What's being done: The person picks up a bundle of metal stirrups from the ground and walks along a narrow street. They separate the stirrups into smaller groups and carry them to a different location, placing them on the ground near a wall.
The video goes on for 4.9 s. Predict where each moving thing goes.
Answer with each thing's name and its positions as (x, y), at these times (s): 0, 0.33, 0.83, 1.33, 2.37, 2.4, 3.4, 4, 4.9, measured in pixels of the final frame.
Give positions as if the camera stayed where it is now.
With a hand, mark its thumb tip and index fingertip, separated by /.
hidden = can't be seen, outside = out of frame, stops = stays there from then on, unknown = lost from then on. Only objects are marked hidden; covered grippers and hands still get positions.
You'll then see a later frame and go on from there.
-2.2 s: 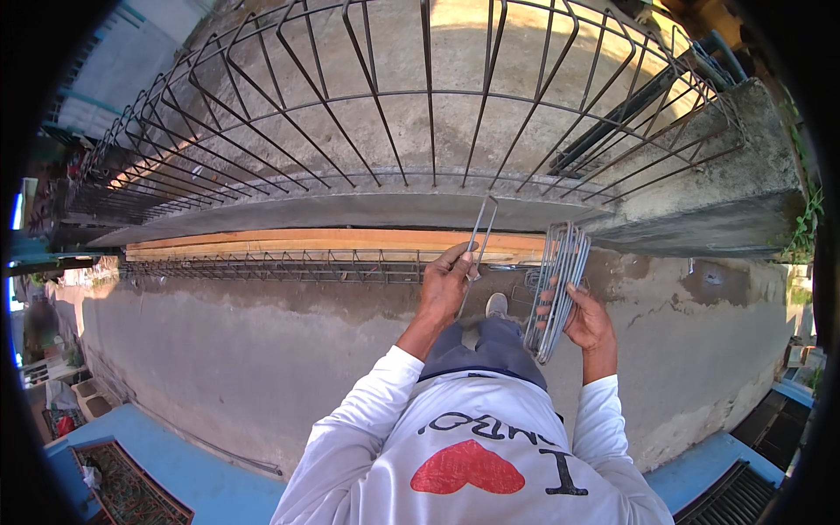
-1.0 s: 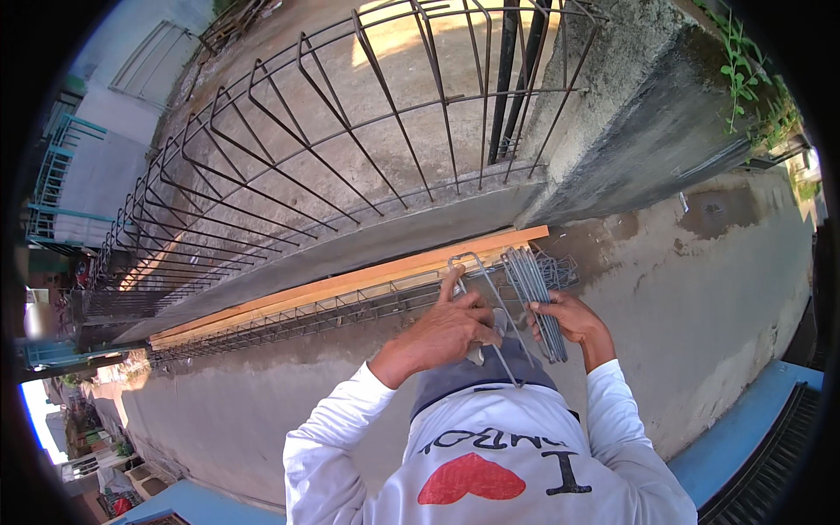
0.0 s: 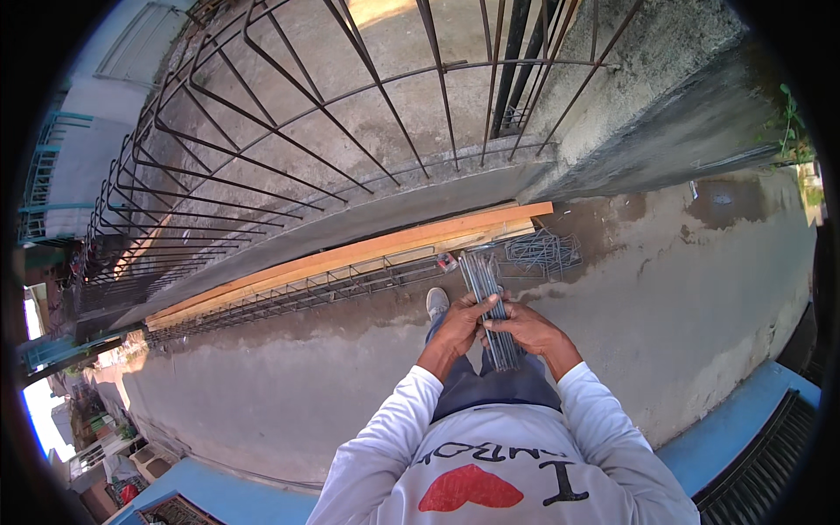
large bundle of metal stirrups: (490, 310) (469, 314) (453, 319) (448, 308) (462, 291) (462, 291) (473, 283) (459, 293) (451, 290)
small bunch of metal stirrups: hidden hidden hidden hidden (548, 258) (549, 260) (505, 298) (500, 302) (480, 295)
left hand: (487, 290)/(502, 297) (465, 302)/(478, 311) (458, 306)/(467, 313) (440, 299)/(446, 305) (460, 288)/(464, 294) (462, 288)/(465, 294) (486, 277)/(482, 284) (470, 291)/(467, 291) (460, 284)/(456, 289)
right hand: (487, 322)/(480, 318) (468, 321)/(466, 321) (448, 327)/(455, 319) (496, 300)/(495, 302) (554, 248)/(561, 245) (555, 248)/(561, 245) (497, 303)/(500, 305) (482, 313)/(489, 319) (478, 330)/(473, 318)

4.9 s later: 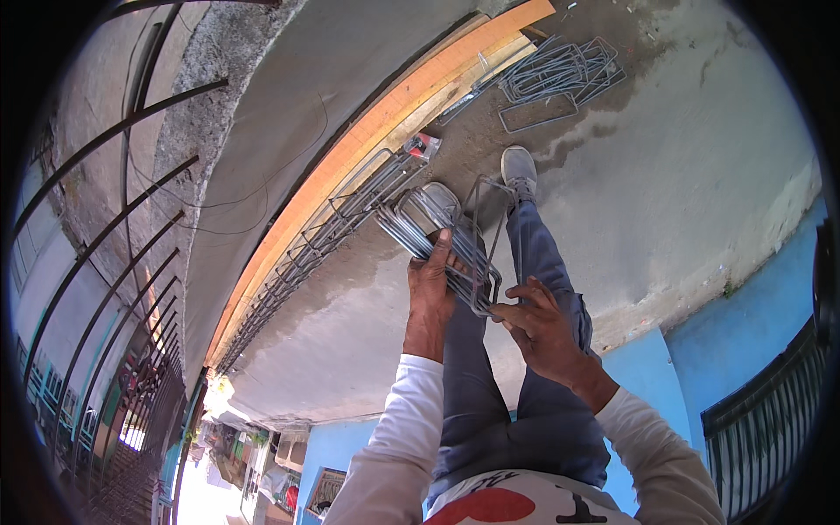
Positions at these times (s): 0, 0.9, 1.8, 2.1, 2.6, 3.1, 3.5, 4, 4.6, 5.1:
large bundle of metal stirrups: (437, 249) (362, 446) (402, 428) (383, 447) (366, 467) (379, 484) (395, 431) (360, 401) (445, 356) (493, 298)
small bunch of metal stirrups: (493, 245) (479, 355) (505, 493) outside outside (457, 437) hidden hidden hidden hidden
left hand: (448, 232)/(446, 240) (373, 456)/(378, 442) (405, 433)/(426, 393) (384, 456)/(407, 409) (364, 477)/(386, 446) (358, 493)/(386, 460) (361, 468)/(385, 434) (324, 380)/(342, 359) (412, 347)/(427, 321) (457, 283)/(468, 272)
right hand: (511, 323)/(495, 307) (588, 305)/(564, 302) outside/(490, 408) outside/(388, 480) outside (319, 377)/(345, 359) (322, 347)/(342, 298) (414, 429)/(418, 394) (485, 385)/(484, 348) (563, 271)/(551, 263)

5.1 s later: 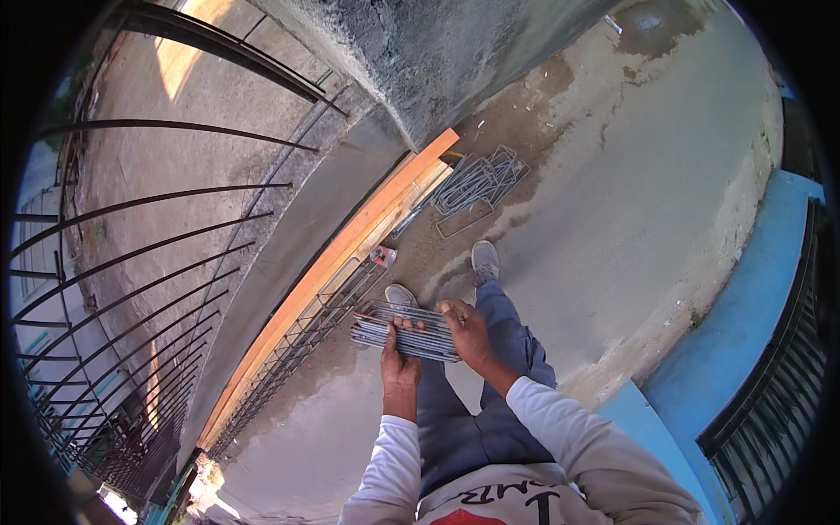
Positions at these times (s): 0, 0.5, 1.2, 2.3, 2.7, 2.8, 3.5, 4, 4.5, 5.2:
large bundle of metal stirrups: (407, 332) (412, 315) (413, 296) (417, 296) (411, 297) (407, 299) (365, 339) (330, 374) (311, 407) (333, 451)
small bunch of metal stirrups: hidden hidden (502, 192) (477, 206) (439, 257) (429, 276) (397, 326) (378, 353) (388, 312) (344, 410)
left hand: (386, 326)/(393, 319) (402, 313)/(404, 310) (404, 300)/(410, 297) (413, 298)/(416, 295) (417, 296)/(414, 296) (416, 295)/(413, 296) (365, 329)/(372, 327) (330, 358)/(331, 357) (289, 402)/(293, 399) (314, 446)/(317, 440)
right hand: (445, 308)/(442, 307) (475, 261)/(475, 260) (495, 206)/(499, 201) (472, 200)/(471, 203) (438, 261)/(443, 265) (430, 284)/(438, 285) (410, 347)/(424, 343) (389, 383)/(382, 371) (430, 298)/(421, 307) (375, 417)/(373, 399)

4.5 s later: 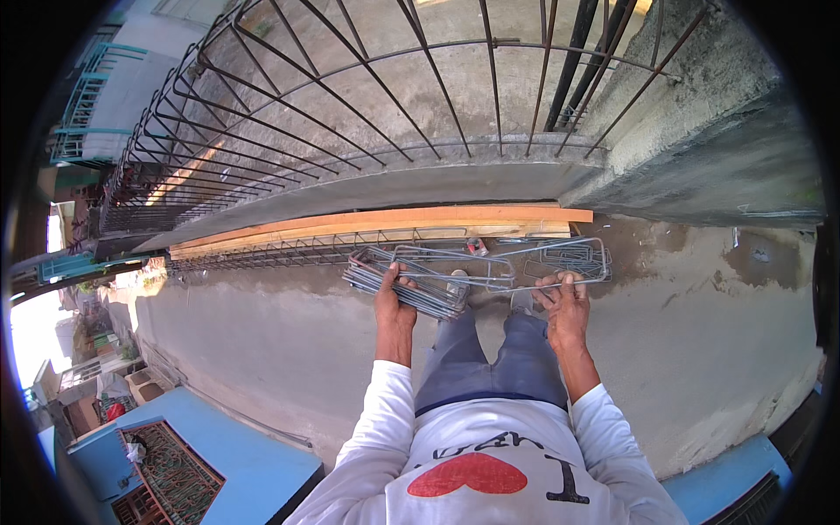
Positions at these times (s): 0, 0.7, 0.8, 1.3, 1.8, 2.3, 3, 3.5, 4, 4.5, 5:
large bundle of metal stirrups: (404, 283) (392, 326) (385, 331) (357, 352) (335, 351) (320, 356) (316, 366) (321, 360) (331, 348) stops
small bunch of metal stirrups: (538, 265) (440, 302) (430, 311) (408, 332) (376, 322) (338, 333) (327, 299) (317, 301) (324, 296) (313, 312) (341, 314)
left hand: (392, 266)/(396, 266) (386, 310)/(388, 308) (380, 315)/(382, 314) (350, 333)/(354, 331) (329, 336)/(335, 333) (317, 340)/(321, 337) (306, 357)/(310, 352) (305, 349)/(311, 343) (311, 340)/(318, 333) stops
right hand: (569, 276)/(558, 277) (465, 322)/(469, 310) (456, 329)/(458, 317) (423, 343)/(426, 334) (382, 332)/(391, 326) (345, 348)/(352, 340) (327, 311)/(336, 305) (323, 308)/(335, 304) (317, 301)/(326, 301) (322, 310)/(331, 308) (342, 302)/(352, 304)

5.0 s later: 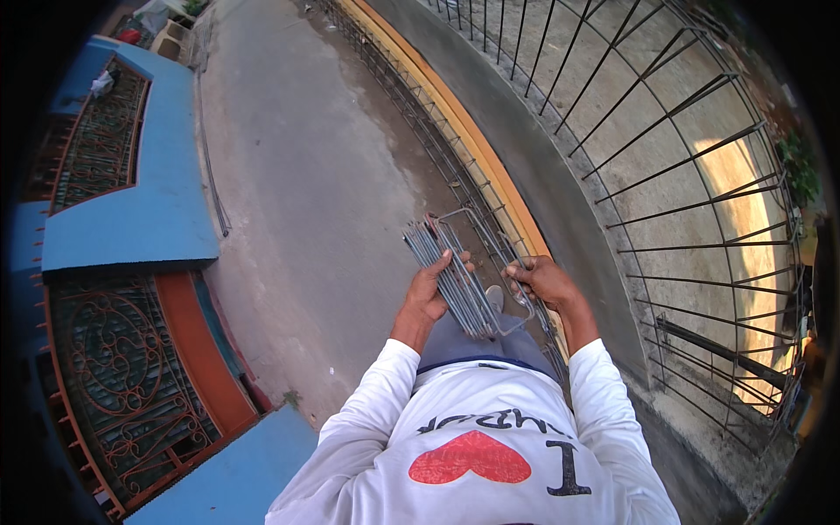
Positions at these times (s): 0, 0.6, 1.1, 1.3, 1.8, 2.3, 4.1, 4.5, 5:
large bundle of metal stirrups: (450, 278) (449, 276) (448, 279) (445, 281) (449, 281) (450, 272) (313, 149) (315, 104) (327, 63)
small bunch of metal stirrups: (491, 269) (527, 257) (511, 254) (479, 246) (470, 277) hidden hidden hidden hidden
left hand: (449, 253)/(457, 253) (451, 256)/(454, 255) (449, 259)/(453, 258) (446, 258)/(450, 256) (447, 262)/(453, 258) (454, 260)/(461, 256) (312, 134)/(325, 132) (310, 88)/(327, 89) (320, 56)/(336, 61)
right hand: (510, 269)/(507, 276) (518, 252)/(514, 245) (515, 252)/(507, 253) (503, 292)/(496, 280) (511, 324)/(502, 315) (471, 274)/(471, 268) (327, 159)/(333, 168) (326, 108)/(332, 122) (332, 67)/(334, 73)

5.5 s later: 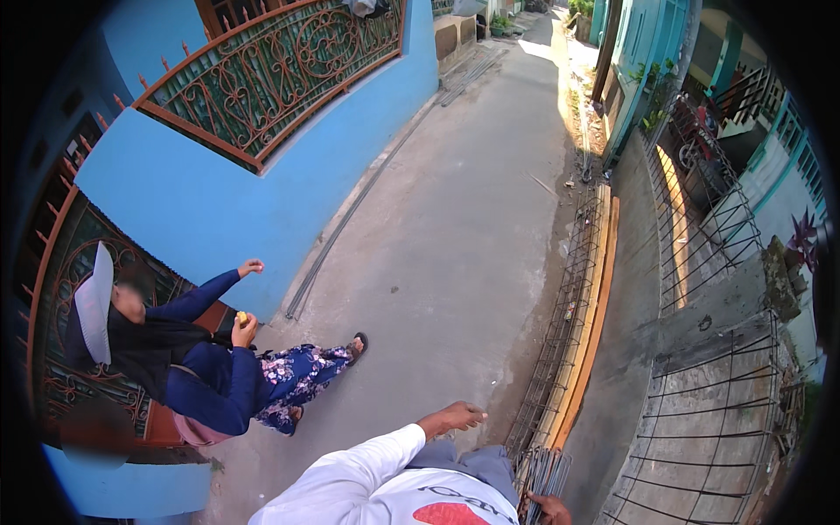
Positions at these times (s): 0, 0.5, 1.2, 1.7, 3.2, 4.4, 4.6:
large bundle of metal stirrups: (541, 483) (560, 393) (567, 271) (554, 239) (508, 129) (500, 97) (499, 95)
left hand: (486, 417)/(483, 415) (438, 373)/(434, 381) (426, 288)/(425, 295) (427, 184)/(427, 190) (402, 116)/(402, 120) (418, 87)/(418, 91) (418, 54)/(415, 56)
right hand: (527, 496)/(523, 498) (556, 437)/(552, 444) (562, 277)/(563, 281) (554, 247)/(555, 253) (507, 132)/(505, 133) (496, 99)/(494, 99) (495, 96)/(493, 98)

